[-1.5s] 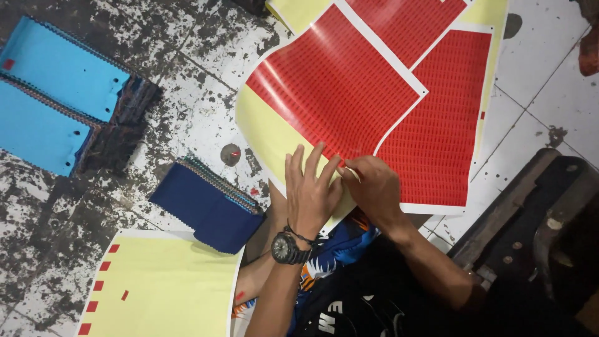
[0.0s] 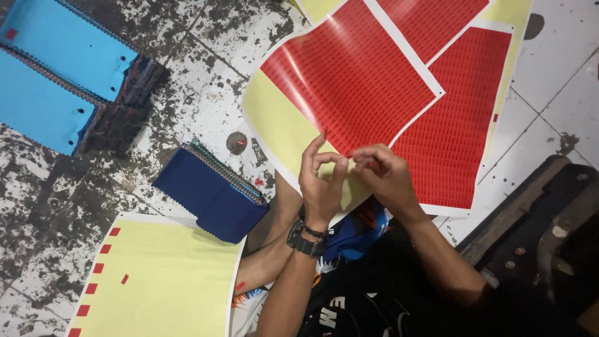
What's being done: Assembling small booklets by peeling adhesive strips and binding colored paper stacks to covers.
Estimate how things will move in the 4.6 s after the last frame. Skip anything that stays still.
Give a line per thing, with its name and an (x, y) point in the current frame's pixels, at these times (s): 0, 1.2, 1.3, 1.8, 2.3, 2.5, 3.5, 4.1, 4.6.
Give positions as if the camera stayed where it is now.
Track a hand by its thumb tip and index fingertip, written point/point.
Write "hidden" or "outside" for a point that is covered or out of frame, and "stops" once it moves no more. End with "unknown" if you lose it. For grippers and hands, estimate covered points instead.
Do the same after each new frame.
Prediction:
small red sticker: hidden hidden hidden hidden hidden hidden hidden (281, 203) (244, 214)
left hand: (346, 160)/(323, 136) (338, 161)/(310, 136) (339, 170)/(317, 135) (339, 167)/(314, 141) (327, 156)/(303, 132) (329, 161)/(308, 128) (325, 162)/(294, 135) (259, 161)/(248, 143) (213, 177)/(219, 166)
right hand: (354, 169)/(352, 152) (339, 156)/(350, 143) (338, 155)/(349, 143) (341, 159)/(349, 154) (339, 150)/(346, 138) (340, 152)/(344, 148) (331, 146)/(342, 135) (311, 191)/(315, 179) (255, 211)/(256, 176)

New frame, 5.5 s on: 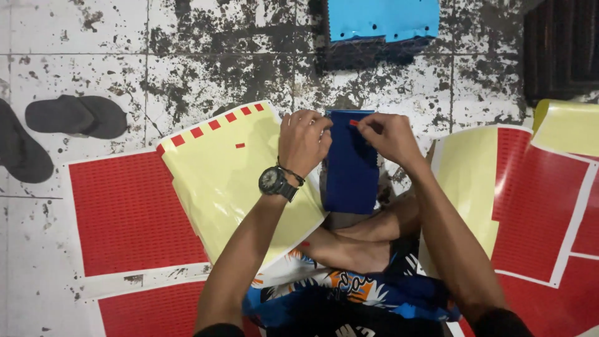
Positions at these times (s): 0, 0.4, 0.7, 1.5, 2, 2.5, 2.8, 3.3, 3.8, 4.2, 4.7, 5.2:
small red sticker: (354, 123) (337, 119) (338, 120) (337, 118) hidden hidden hidden hidden hidden hidden hidden hidden
small red sticker: hidden hidden hidden hidden (327, 117) (337, 120) (343, 118) (339, 119) (346, 116) hidden hidden hidden
left hand: (327, 130)/(329, 125) (330, 131)/(330, 126) (330, 132)/(330, 127) (330, 134)/(337, 119) (317, 120)/(314, 92) (324, 129)/(331, 101) (324, 126)/(328, 105) (327, 132)/(333, 127) (327, 133)/(336, 121) (316, 123)/(322, 102) (329, 122)/(333, 103) (332, 129)/(331, 124)
right hand: (360, 129)/(358, 127) (349, 125)/(342, 124) (350, 125)/(344, 126) (347, 118)/(348, 117) (345, 144)/(346, 135) (344, 123)/(343, 118) (350, 122)/(348, 122) (344, 120)/(349, 124) (347, 121)/(348, 110) (347, 129)/(352, 133) (345, 130)/(345, 129) (343, 120)/(346, 123)

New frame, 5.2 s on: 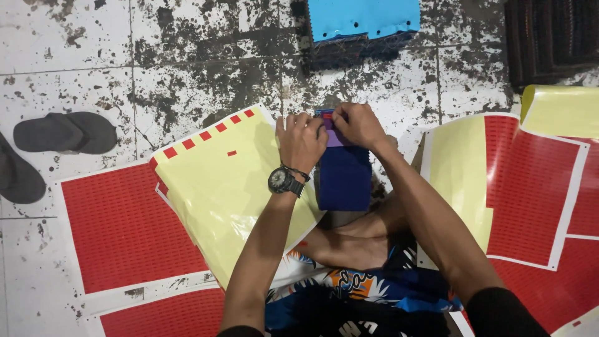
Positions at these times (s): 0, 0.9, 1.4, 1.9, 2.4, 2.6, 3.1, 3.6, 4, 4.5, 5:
small red sticker: (312, 140) (312, 139) (307, 135) (308, 137) hidden hidden hidden hidden (318, 135) (331, 119) (327, 117)
left hand: (321, 128)/(320, 123) (312, 113)/(315, 102) (309, 105)/(312, 93) (309, 103)/(314, 97) (313, 117)/(315, 112) (320, 128)/(320, 125) (321, 128)/(326, 119) (312, 122)/(314, 112) (320, 99)/(318, 97) (313, 117)/(314, 116) (320, 126)/(320, 122)
right hand: (332, 117)/(335, 120) (333, 121)/(338, 125) (333, 126)/(333, 124) (336, 121)/(334, 121) (336, 117)/(335, 118) (330, 121)/(330, 121) (329, 118)/(337, 121) (337, 113)/(339, 114) (330, 136)/(327, 135) (336, 122)/(335, 122) (332, 121)/(330, 121)

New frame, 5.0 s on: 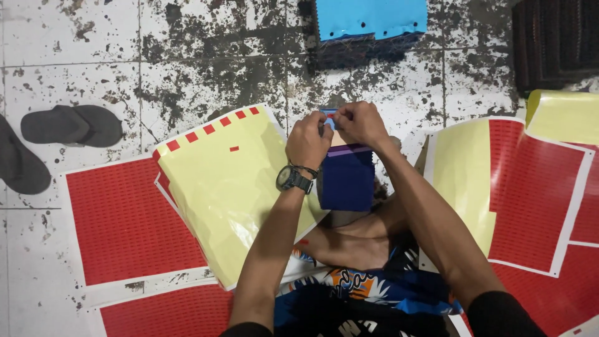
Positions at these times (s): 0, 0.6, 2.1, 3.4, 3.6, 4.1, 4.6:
left hand: (325, 125)/(324, 121) (328, 127)/(331, 116) (329, 128)/(321, 121) (324, 125)/(326, 108) (320, 121)/(327, 113) (331, 115)/(335, 122) (323, 107)/(329, 112)
right hand: (336, 120)/(335, 120) (346, 114)/(344, 111) (335, 119)/(337, 121) (344, 115)/(347, 116) (347, 116)/(349, 115) (350, 131)/(352, 125) (353, 134)/(343, 108)

